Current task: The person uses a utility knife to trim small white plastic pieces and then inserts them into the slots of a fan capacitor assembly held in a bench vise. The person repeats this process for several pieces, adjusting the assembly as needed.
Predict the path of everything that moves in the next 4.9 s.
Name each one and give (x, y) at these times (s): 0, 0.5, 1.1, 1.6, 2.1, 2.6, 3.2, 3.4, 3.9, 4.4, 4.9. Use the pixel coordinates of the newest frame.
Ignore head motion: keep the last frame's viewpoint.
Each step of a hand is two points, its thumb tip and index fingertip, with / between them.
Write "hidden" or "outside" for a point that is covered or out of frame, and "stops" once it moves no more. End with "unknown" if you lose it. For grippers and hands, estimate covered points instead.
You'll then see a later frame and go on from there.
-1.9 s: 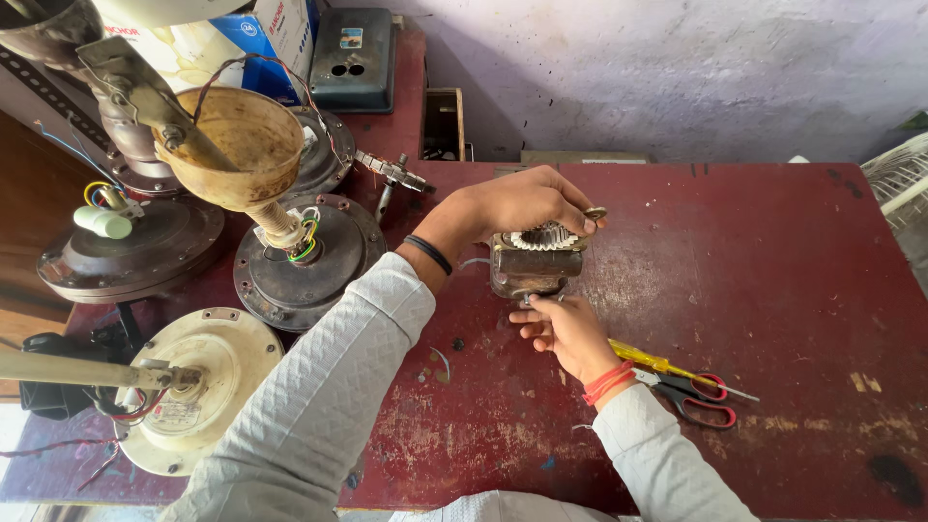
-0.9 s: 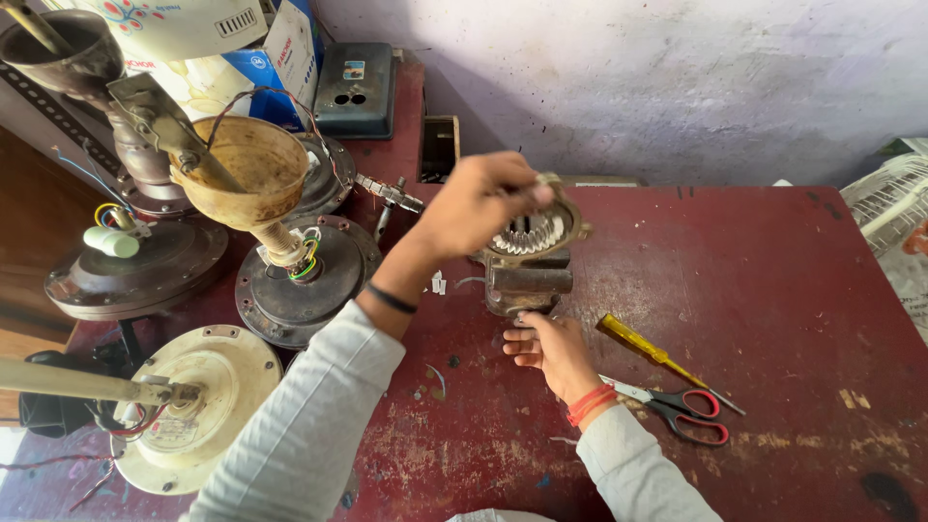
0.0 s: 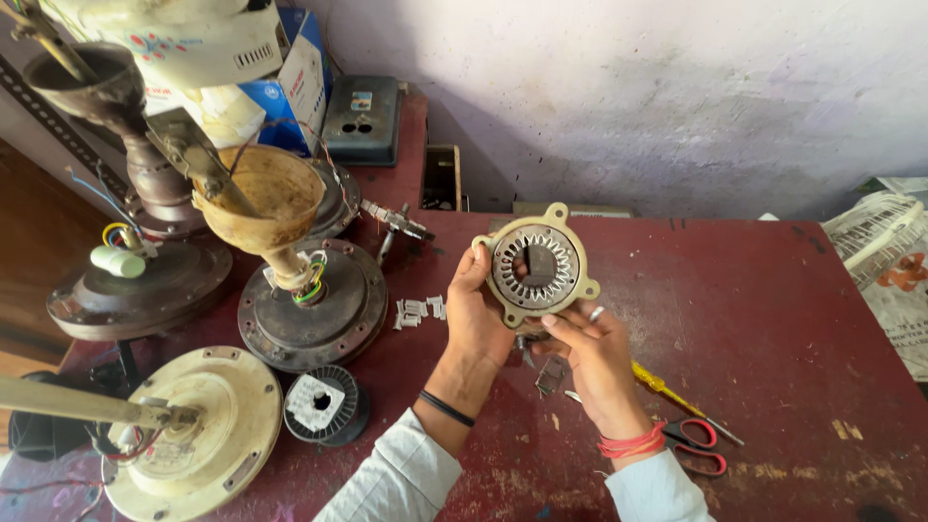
left hand: (477, 248)/(498, 244) (510, 273)/(514, 244) (511, 292)/(505, 261) (514, 294)/(505, 263) (518, 294)/(505, 277) (516, 293)/(502, 276) (512, 294)/(507, 276) stops
right hand: (551, 320)/(544, 308) (585, 258)/(585, 246) (575, 270)/(573, 257) (573, 275)/(574, 259) (574, 277)/(575, 262) (590, 292)/(594, 280) (520, 346)/(521, 355) (513, 347)/(518, 355) (519, 342)/(527, 358) (523, 346)/(515, 354) (520, 347)/(517, 356)

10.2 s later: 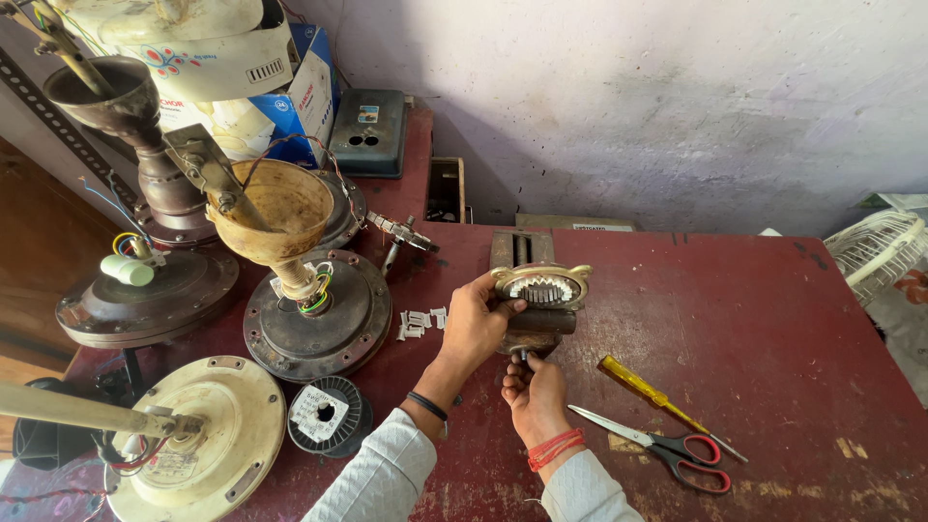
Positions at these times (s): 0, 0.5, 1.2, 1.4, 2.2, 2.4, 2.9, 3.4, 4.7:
yellow-handled screwdriver: (666, 405) (666, 405) (666, 405) (666, 405) (642, 368) (610, 341) (499, 338) (494, 336) (463, 396)
right hand: (531, 355)/(518, 359) (532, 355)/(519, 358) (529, 358)/(517, 359) (525, 358)/(522, 358) (631, 368)/(627, 341) (617, 331)/(620, 277) (508, 322)/(506, 278) (504, 327)/(496, 298) (451, 430)/(418, 416)

